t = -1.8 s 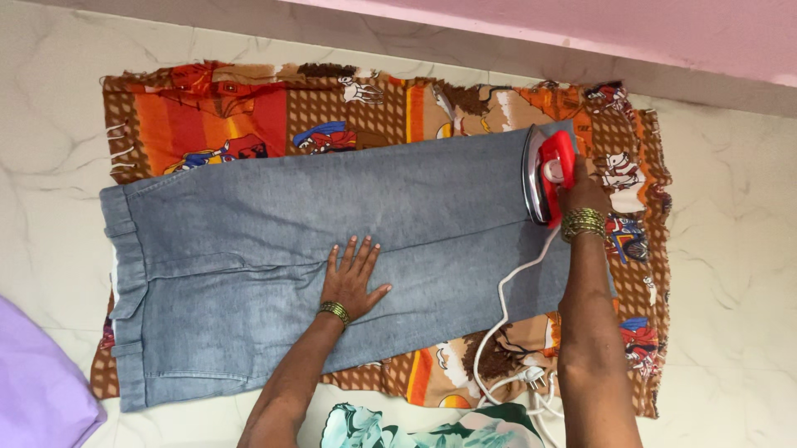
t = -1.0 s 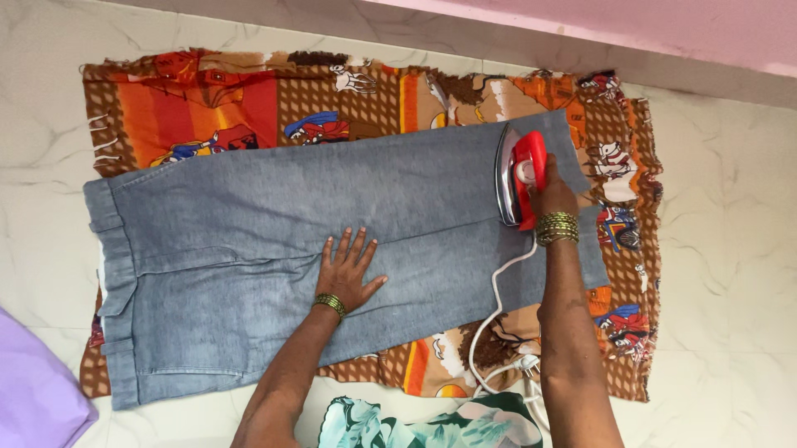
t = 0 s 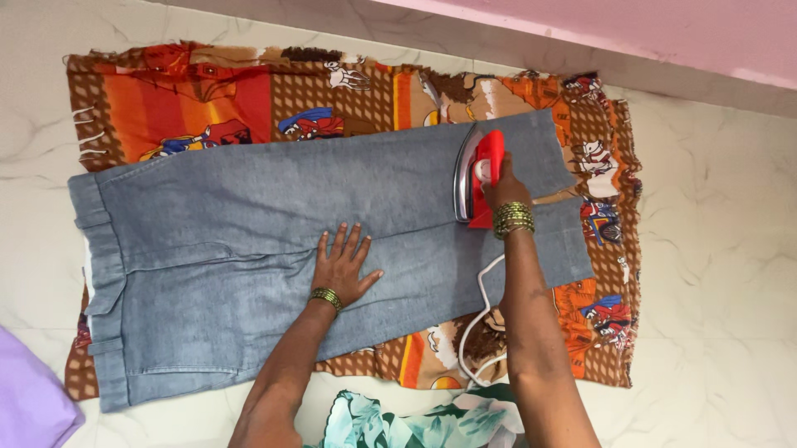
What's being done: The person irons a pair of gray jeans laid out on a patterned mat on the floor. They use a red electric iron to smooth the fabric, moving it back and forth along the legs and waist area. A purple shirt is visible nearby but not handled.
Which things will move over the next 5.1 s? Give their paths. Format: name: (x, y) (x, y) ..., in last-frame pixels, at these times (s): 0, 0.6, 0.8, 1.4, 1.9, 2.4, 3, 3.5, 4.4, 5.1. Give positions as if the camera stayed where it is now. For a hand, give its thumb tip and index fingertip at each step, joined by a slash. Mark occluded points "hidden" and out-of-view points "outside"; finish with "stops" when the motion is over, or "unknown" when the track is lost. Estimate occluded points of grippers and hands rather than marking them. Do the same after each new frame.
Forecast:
red electric iron: (479, 177) (466, 180) (458, 187) (446, 186) (420, 175) (393, 195) (384, 202) (368, 200) (350, 187) (334, 185)
left hand: (380, 273)/(367, 237) (380, 273)/(367, 240) (380, 272)/(367, 239) (380, 272)/(367, 238) (378, 273)/(364, 239) (376, 272)/(363, 238) (300, 267)/(288, 227) (246, 325)/(232, 293) (289, 297)/(270, 248) (291, 295)/(268, 256)
right hand: (485, 185)/(509, 151) (465, 179)/(489, 167) (459, 186)/(483, 175) (446, 184)/(471, 173) (420, 177)/(443, 164) (393, 192)/(416, 178) (379, 193)/(406, 183) (363, 197)/(393, 186) (343, 183)/(371, 169) (329, 184)/(355, 170)

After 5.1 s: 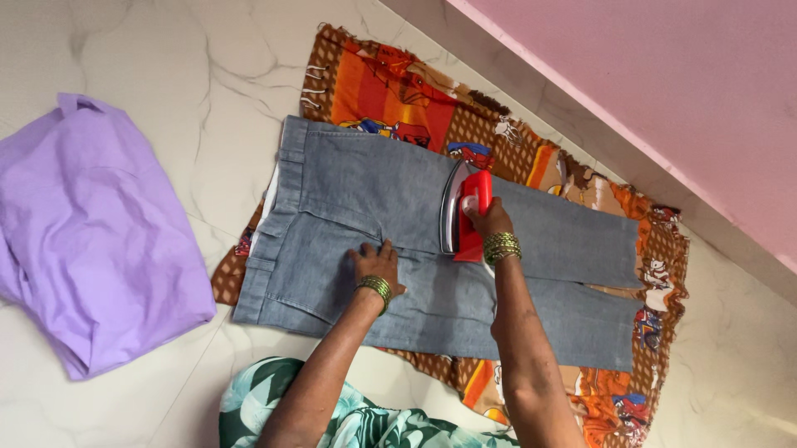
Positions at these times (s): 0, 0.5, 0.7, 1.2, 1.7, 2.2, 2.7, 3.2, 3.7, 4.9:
red electric iron: (466, 212) (452, 221) (455, 210) (431, 224) (433, 212) (431, 201) (424, 201) (413, 201) (410, 202) (372, 184)
left hand: (404, 291)/(391, 248) (408, 286)/(398, 234) (405, 280)/(388, 236) (404, 277)/(398, 228) (402, 281)/(387, 229) (398, 277)/(384, 225) (394, 274)/(383, 225) (379, 242)/(367, 222) stops
right hand: (465, 210)/(487, 207) (451, 217)/(472, 215) (453, 203)/(476, 203) (433, 220)/(457, 218) (432, 206)/(457, 208) (428, 196)/(454, 194) (422, 197)/(447, 194) (413, 196)/(438, 194) (407, 199)/(433, 193) (373, 184)/(393, 167)

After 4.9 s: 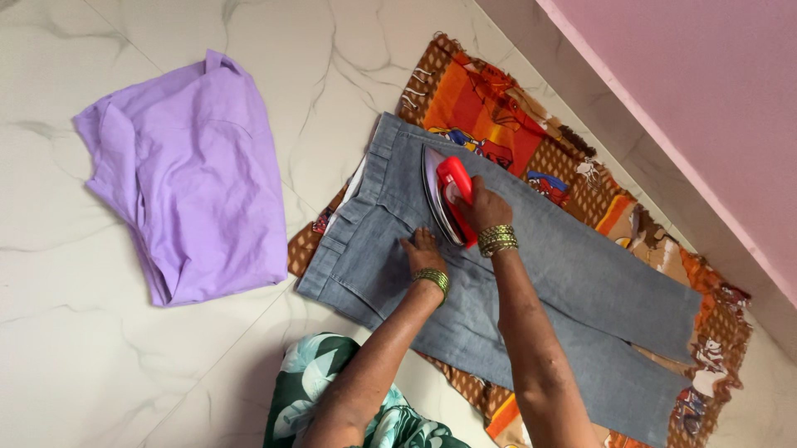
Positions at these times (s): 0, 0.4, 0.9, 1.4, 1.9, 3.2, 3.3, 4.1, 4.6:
red electric iron: (450, 197) (440, 202) (439, 176) (431, 188) (430, 173) (411, 213) (410, 215) (399, 249) (390, 269)
left hand: (438, 256)/(431, 234) (437, 256)/(431, 234) (428, 236)/(420, 205) (427, 250)/(406, 214) (418, 244)/(406, 219) (369, 246)/(368, 212) (362, 253)/(363, 216) (341, 289)/(339, 252) (330, 312)/(322, 275)
right hand: (452, 197)/(473, 185) (441, 207)/(457, 189) (434, 169)/(461, 170) (424, 185)/(452, 178) (425, 170)/(452, 163) (404, 204)/(432, 205) (404, 206)/(431, 207) (396, 230)/(420, 239) (389, 246)/(410, 260)

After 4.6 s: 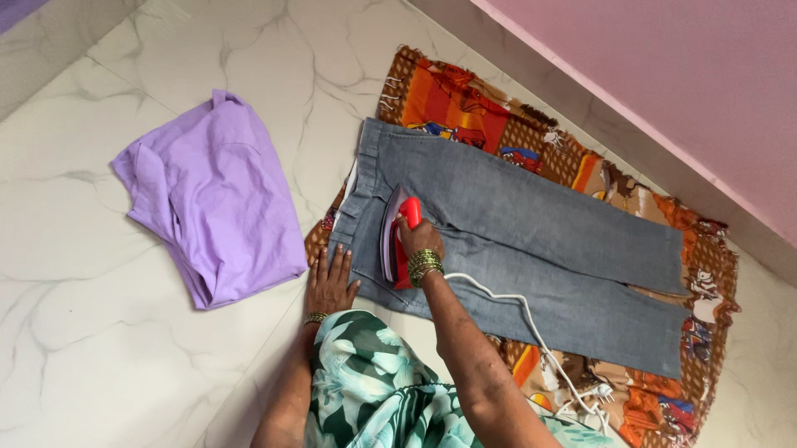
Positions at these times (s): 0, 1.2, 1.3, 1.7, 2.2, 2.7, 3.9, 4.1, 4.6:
red electric iron: (402, 236) (405, 239) (401, 239) (400, 238) (400, 211) (395, 200) (390, 231) (393, 241) (396, 242)
left hand: (359, 281)/(347, 251) (351, 219)/(339, 208) (347, 222)/(338, 200) (364, 243)/(359, 212) (358, 277)/(350, 247) stops
right hand: (398, 215)/(418, 228) (398, 222)/(419, 230) (398, 227)/(421, 227) (400, 251)/(423, 221) (399, 215)/(419, 188) (399, 203)/(419, 169) (390, 240)/(411, 210) (394, 252)/(414, 221) (397, 252)/(418, 221)

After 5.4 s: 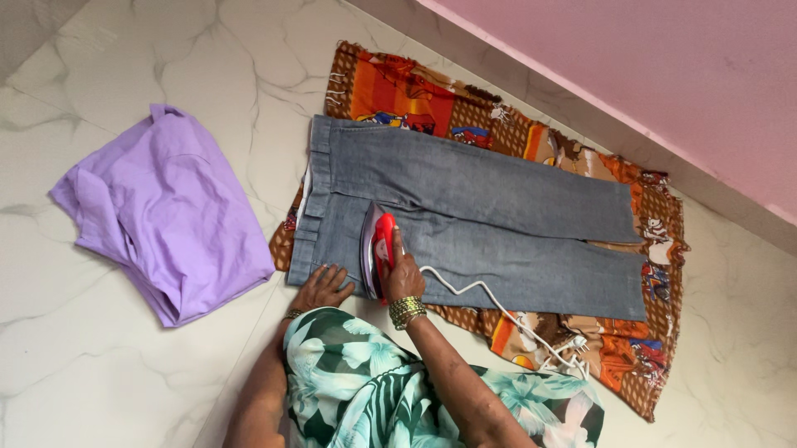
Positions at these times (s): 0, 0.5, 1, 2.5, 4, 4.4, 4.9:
red electric iron: (379, 250) (388, 260) (397, 257) (437, 260) (484, 264) (499, 272) (516, 276)
right hand: (384, 261)/(398, 225) (393, 273)/(407, 239) (401, 268)/(415, 235) (442, 267)/(460, 237) (489, 269)/(507, 240) (503, 276)/(525, 249) (520, 281)/(543, 256)

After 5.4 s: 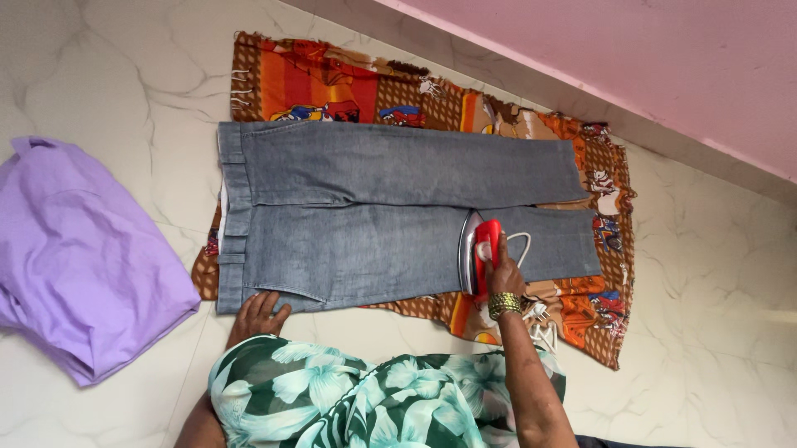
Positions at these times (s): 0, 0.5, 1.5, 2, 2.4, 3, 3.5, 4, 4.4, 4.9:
red electric iron: (481, 255) (490, 246) (517, 252) (532, 250) (547, 247) (558, 244) (570, 239) (578, 281) (622, 335) (643, 363)
left hand: (286, 322)/(285, 305) (282, 323)/(286, 305) (283, 321)/(286, 304) (282, 319)/(287, 303) (281, 321)/(286, 304) (282, 319)/(286, 301) (281, 319)/(278, 300) (268, 308)/(268, 284) (268, 296)/(279, 272) (253, 289)/(260, 270)
right hand: (486, 259)/(503, 232) (497, 249)/(513, 220) (524, 257)/(545, 231) (539, 251)/(563, 234) (551, 250)/(578, 231) (564, 247)/(593, 229) (577, 244)/(605, 227) (585, 283)/(613, 266) (629, 342)/(656, 348) (637, 364)/(657, 372)

